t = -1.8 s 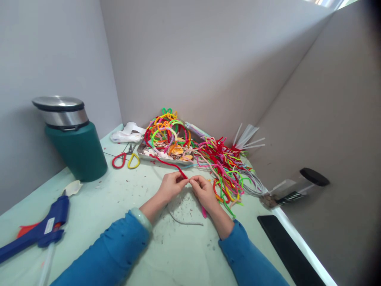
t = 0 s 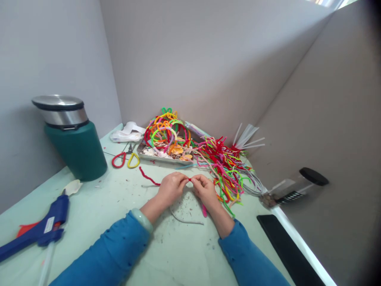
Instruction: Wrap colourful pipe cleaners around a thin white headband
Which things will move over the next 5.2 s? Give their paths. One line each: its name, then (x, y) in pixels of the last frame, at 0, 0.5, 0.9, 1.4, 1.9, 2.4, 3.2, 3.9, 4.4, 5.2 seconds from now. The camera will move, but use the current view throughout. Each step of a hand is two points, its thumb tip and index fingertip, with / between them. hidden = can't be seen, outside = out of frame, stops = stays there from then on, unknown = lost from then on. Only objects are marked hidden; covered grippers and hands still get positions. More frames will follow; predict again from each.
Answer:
red pipe cleaner: (155, 183) (149, 195) (175, 204) (180, 198) (179, 186) (171, 178) (161, 179) (164, 174) (165, 172) (158, 179)
left hand: (187, 181)/(189, 182) (184, 183)/(189, 184) (186, 184)/(187, 183) (186, 181)/(189, 181) (187, 173)/(186, 180) (176, 161)/(180, 174) (184, 179)/(188, 179) (186, 180)/(190, 179) (186, 181)/(188, 184) (183, 184)/(188, 183)

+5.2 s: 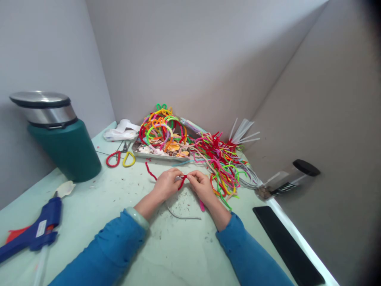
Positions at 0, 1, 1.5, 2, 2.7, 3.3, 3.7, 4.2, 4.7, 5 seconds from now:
red pipe cleaner: (154, 176) (175, 184) (173, 175) (165, 162) (155, 179) (150, 181) (151, 184) (177, 195) (177, 185) (175, 182)
left hand: (180, 180)/(185, 179) (187, 176)/(182, 181) (181, 165)/(178, 176) (183, 171)/(183, 171) (183, 177)/(188, 178) (185, 177)/(183, 182) (183, 181)/(184, 180) (182, 181)/(184, 179) (185, 177)/(182, 184) (186, 174)/(182, 184)

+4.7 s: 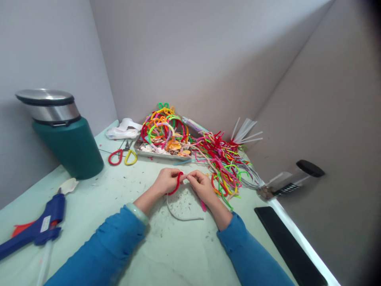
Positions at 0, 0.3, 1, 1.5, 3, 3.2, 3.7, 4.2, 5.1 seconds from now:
red pipe cleaner: (178, 184) (177, 181) (169, 175) (163, 173) (157, 177) (153, 182) (156, 176) (158, 175) (178, 184)
left hand: (187, 176)/(183, 183) (188, 173)/(183, 183) (180, 162)/(181, 164) (186, 172)/(183, 176) (184, 175)/(189, 174) (184, 175)/(189, 175) (185, 176)/(186, 180) (182, 180)/(185, 180) (187, 174)/(184, 179)

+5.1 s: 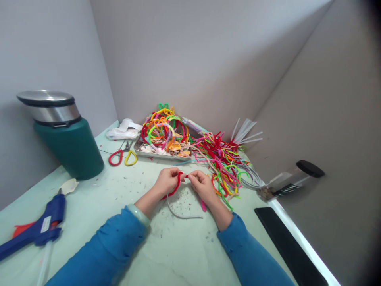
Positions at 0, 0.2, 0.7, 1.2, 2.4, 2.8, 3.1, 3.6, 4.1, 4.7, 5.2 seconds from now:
red pipe cleaner: (178, 184) (176, 182) (174, 178) (161, 171) (162, 168) (168, 164) (168, 166) (156, 182) (159, 179) stops
bunch of thin white headbands: (251, 178) (251, 178) (251, 178) (251, 178) (251, 178) (251, 178) (251, 178) (251, 178) (251, 178) (244, 161) (249, 166)
left hand: (187, 175)/(184, 180) (188, 173)/(184, 181) (184, 165)/(185, 180) (186, 171)/(184, 180) (185, 172)/(181, 180) (185, 174)/(188, 171) (184, 175)/(187, 173) (185, 176)/(186, 176) (187, 181)/(189, 183) (188, 183)/(190, 186) (188, 183)/(190, 186)
right hand: (190, 176)/(189, 179) (189, 176)/(189, 180) (190, 175)/(189, 179) (190, 175)/(189, 179) (188, 177)/(189, 181) (191, 174)/(192, 178) (190, 175)/(192, 179) (190, 176)/(191, 180) (214, 164)/(210, 169) (246, 168)/(244, 167) (251, 151)/(250, 152)

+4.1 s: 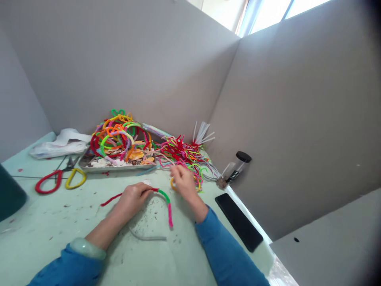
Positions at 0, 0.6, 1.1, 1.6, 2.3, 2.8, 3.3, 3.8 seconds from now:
bunch of thin white headbands: (209, 171) (204, 159) (207, 163) (178, 170) (173, 177) (173, 177) (174, 178) (185, 165)
right hand: (175, 168)/(173, 173) (206, 165)/(205, 164) (207, 150)/(207, 150) (173, 169)/(172, 160) (178, 190)/(179, 191) (181, 182)/(179, 183) (180, 183)/(180, 187) (189, 171)/(190, 174)

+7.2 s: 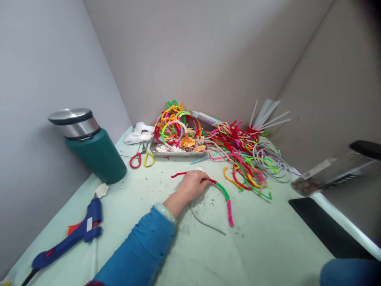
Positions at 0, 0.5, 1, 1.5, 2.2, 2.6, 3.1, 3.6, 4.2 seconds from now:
thin white headband, partly wrapped in pink and green: (193, 214) (195, 211) (196, 209) (196, 209) (197, 210) (198, 210) (200, 212) stops
red pipe cleaner: (183, 173) (177, 184) (179, 177) (178, 176) (180, 169) (181, 168) (188, 163) (210, 191) (204, 181)
left hand: (211, 181)/(213, 182) (207, 176)/(210, 177) (206, 175)/(210, 174) (207, 175)/(209, 177) (208, 177)/(208, 180) (207, 178)/(208, 179) (208, 179)/(209, 176) (211, 181)/(212, 178) (211, 174)/(210, 179)

